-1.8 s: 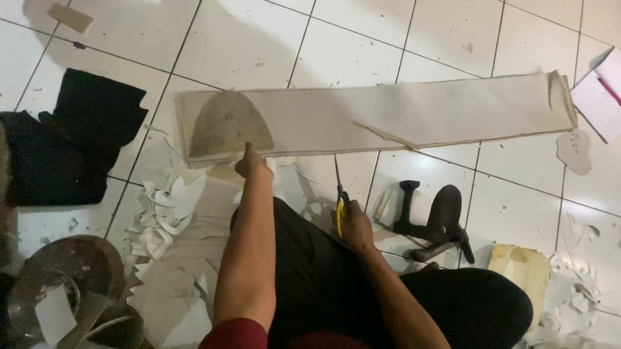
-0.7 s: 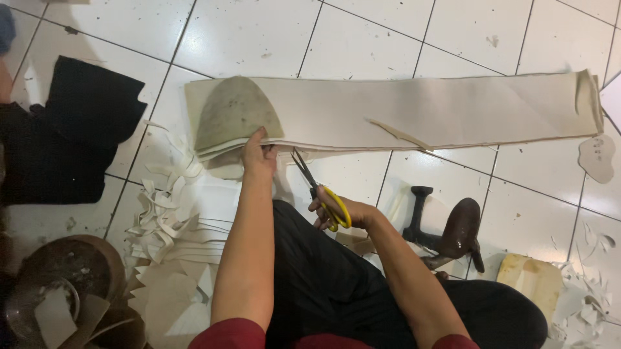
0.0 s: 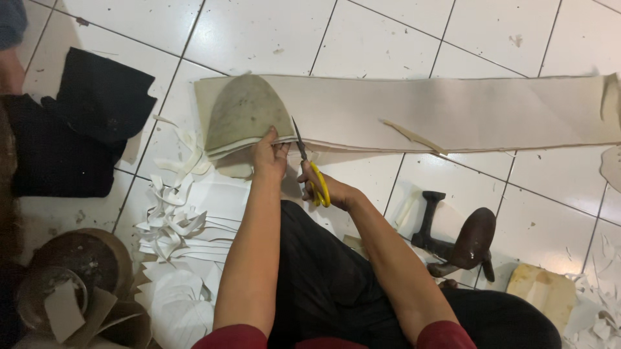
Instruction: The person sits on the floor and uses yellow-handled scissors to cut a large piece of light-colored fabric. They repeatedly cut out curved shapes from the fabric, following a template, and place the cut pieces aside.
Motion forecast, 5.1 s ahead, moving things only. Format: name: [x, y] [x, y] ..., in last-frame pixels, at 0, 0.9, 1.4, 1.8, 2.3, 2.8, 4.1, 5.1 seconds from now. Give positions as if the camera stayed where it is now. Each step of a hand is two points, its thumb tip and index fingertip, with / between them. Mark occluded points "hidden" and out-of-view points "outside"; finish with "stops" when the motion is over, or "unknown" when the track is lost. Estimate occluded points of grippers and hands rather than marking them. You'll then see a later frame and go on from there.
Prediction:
yellow-handled scissors: [308, 165] [309, 165] [304, 152] [306, 152] [305, 155] [299, 136] [302, 121] [308, 106]
long layered cream fabric strip: [412, 114] [412, 115] [412, 116] [413, 115] [411, 114] [414, 114] [418, 114] [457, 109]
left hand: [275, 125]/[269, 126] [272, 123]/[268, 128] [274, 126]/[264, 129] [273, 126]/[263, 132] [269, 125]/[260, 129] [275, 124]/[265, 125] [276, 124]/[266, 120] [275, 147]/[267, 140]
right hand: [305, 161]/[298, 184] [302, 158]/[302, 186] [299, 146]/[294, 174] [302, 149]/[300, 177] [300, 143]/[296, 176] [293, 128]/[290, 156] [296, 117]/[298, 148] [290, 113]/[296, 126]

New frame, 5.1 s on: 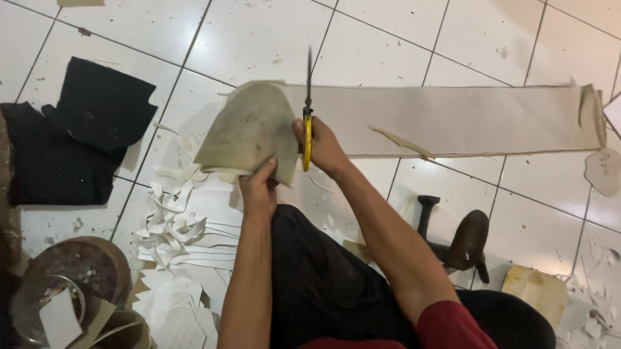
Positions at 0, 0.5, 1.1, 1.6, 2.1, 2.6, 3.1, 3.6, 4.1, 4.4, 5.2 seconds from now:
yellow-handled scissors: [308, 114] [367, 190] [454, 266] [421, 282] [422, 275] [421, 285] [425, 279] [436, 301] [426, 280] [424, 287] [437, 301]
stained curved template: [252, 131] [291, 187] [344, 240] [333, 213] [338, 219] [337, 239] [351, 260] [351, 267] [350, 264] [338, 263] [347, 271]
stack of curved cream fabric pieces: [247, 134] [280, 163] [340, 204] [326, 173] [333, 177] [337, 200] [357, 228] [357, 248] [359, 249] [347, 250] [353, 261]
left hand: [275, 154]/[267, 147] [287, 215]/[274, 180] [327, 256]/[319, 217] [302, 232]/[289, 190] [312, 242]/[303, 206] [321, 247]/[324, 235] [336, 264]/[338, 244] [338, 267]/[344, 234] [340, 267]/[350, 235] [327, 266]/[338, 229] [342, 264]/[346, 237]
right hand: [291, 121]/[295, 133] [332, 207]/[347, 187] [411, 263]/[424, 264] [419, 292]/[397, 274] [421, 284]/[391, 288] [415, 300]/[402, 295] [417, 289]/[411, 296] [438, 314]/[416, 308] [427, 296]/[415, 297] [421, 298]/[425, 309] [431, 306]/[428, 310]

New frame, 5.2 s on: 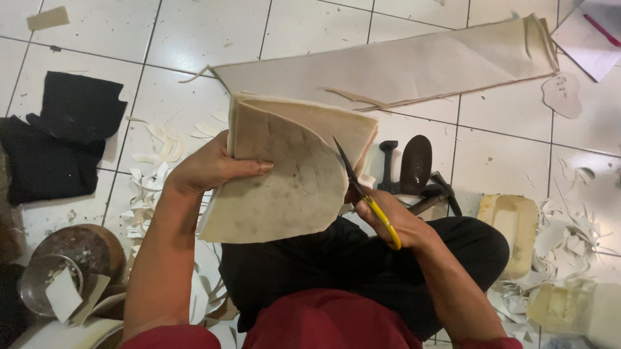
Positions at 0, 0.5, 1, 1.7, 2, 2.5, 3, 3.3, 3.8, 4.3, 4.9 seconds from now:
yellow-handled scissors: [362, 194] [363, 200] [363, 206] [368, 208] [365, 213] [371, 213] [366, 211] [371, 213] [369, 213] [389, 188] [364, 217]
stained curved template: [278, 178] [277, 179] [272, 181] [289, 199] [293, 198] [297, 208] [309, 225] [312, 224] [316, 233] [315, 204] [303, 216]
stack of curved cream fabric pieces: [281, 170] [281, 172] [277, 174] [290, 192] [294, 192] [297, 203] [308, 219] [311, 218] [314, 229] [313, 200] [304, 211]
left hand: [270, 171]/[273, 150] [271, 175]/[276, 151] [271, 180]/[276, 158] [285, 197]/[290, 176] [298, 171]/[296, 161] [310, 182]/[309, 175] [329, 197]/[327, 189] [333, 198]/[331, 188] [337, 209]/[336, 202] [327, 178]/[324, 171] [309, 190]/[307, 182]
right hand: [353, 195]/[359, 208] [359, 206]/[374, 226] [360, 216]/[368, 222] [354, 213]/[366, 220] [360, 219]/[371, 223] [353, 209]/[348, 196] [363, 217]/[353, 204] [364, 213]/[375, 228] [364, 220]/[359, 212] [374, 194]/[374, 203] [367, 221]/[343, 231]

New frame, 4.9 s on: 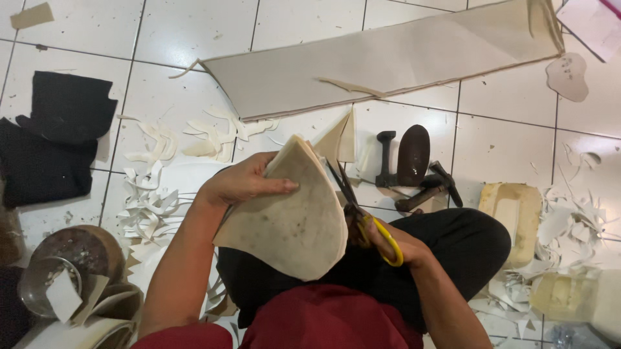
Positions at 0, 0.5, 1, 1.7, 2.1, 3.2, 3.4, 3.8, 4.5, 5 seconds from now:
yellow-handled scissors: [358, 213] [362, 196] [397, 180] [398, 176] [397, 176] [399, 169] [396, 168] [424, 165] [437, 163] [437, 164]
stained curved template: [293, 215] [301, 239] [293, 199] [339, 202] [346, 203] [328, 172] [329, 167] [353, 165] [378, 160] [379, 161]
stack of curved cream fabric pieces: [293, 210] [301, 234] [290, 196] [329, 199] [337, 200] [310, 167] [306, 164] [291, 144] [164, 123] [160, 173]
left hand: [298, 189]/[296, 180] [316, 211]/[319, 201] [293, 173]/[288, 161] [317, 199]/[333, 165] [338, 217]/[343, 176] [295, 160]/[303, 151] [298, 161]/[305, 149] [276, 146]/[278, 136] [134, 127]/[131, 123] [134, 173]/[128, 171]
right hand: [362, 217]/[338, 227] [363, 193]/[355, 219] [377, 178]/[374, 195] [364, 187]/[375, 183] [363, 186]/[376, 182] [375, 180]/[386, 181] [368, 182]/[386, 182] [391, 180]/[411, 173] [415, 172]/[428, 173] [413, 173]/[427, 173]

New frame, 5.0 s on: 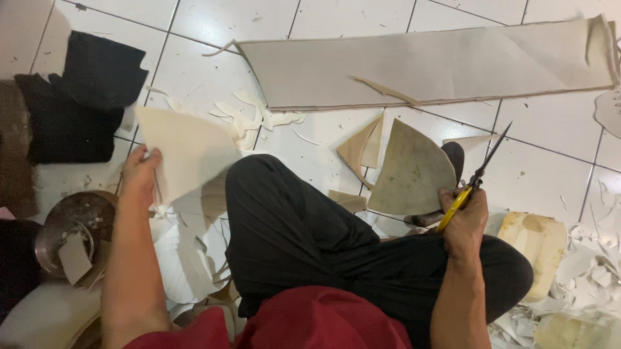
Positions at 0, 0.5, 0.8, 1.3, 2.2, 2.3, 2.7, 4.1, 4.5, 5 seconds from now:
yellow-handled scissors: [472, 184] [471, 184] [472, 183] [473, 184] [475, 174] [465, 161] [413, 86] [359, 124] stops
stained curved template: [409, 172] [411, 173] [411, 172] [412, 174] [412, 177] [402, 166] [345, 55] [316, 114] stops
long layered cream fabric strip: [427, 67] [427, 67] [427, 67] [432, 61] [453, 82] [449, 84] [447, 68] [440, 82] stops
left hand: [159, 147]/[153, 143] [226, 120]/[213, 111] [268, 99]/[255, 93] [274, 78]/[250, 82] [315, 128]/[298, 127] [304, 127]/[287, 129] [263, 96]/[294, 102] [291, 130]/[286, 131] stops
right hand: [444, 189]/[458, 192] [442, 190]/[456, 193] [443, 190]/[457, 192] [447, 189]/[459, 192] [443, 183]/[459, 182] [427, 167]/[448, 166] [375, 92]/[392, 93] [348, 136]/[358, 138] stops

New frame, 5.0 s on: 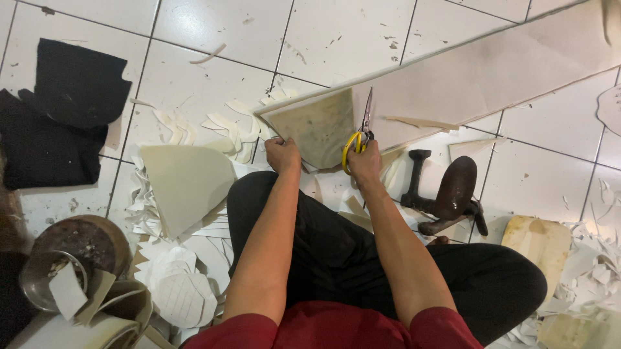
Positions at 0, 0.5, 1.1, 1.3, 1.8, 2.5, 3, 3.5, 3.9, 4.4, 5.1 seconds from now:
yellow-handled scissors: [363, 134] [364, 134] [379, 148] [375, 158] [382, 177] [382, 176] [374, 181] [379, 185] [370, 206] [358, 180] [359, 180]
left hand: [290, 142]/[283, 143] [289, 141]/[279, 141] [300, 151]/[324, 141] [363, 341]/[395, 309] unknown
right hand: [350, 150]/[361, 148] [349, 150]/[362, 148] [364, 152]/[365, 162] [364, 163]/[368, 166] [369, 185]/[373, 186] [369, 184]/[374, 190] [365, 185]/[372, 191] [371, 184]/[366, 201] [378, 194]/[349, 216] [365, 171]/[339, 190] [364, 170]/[342, 192]

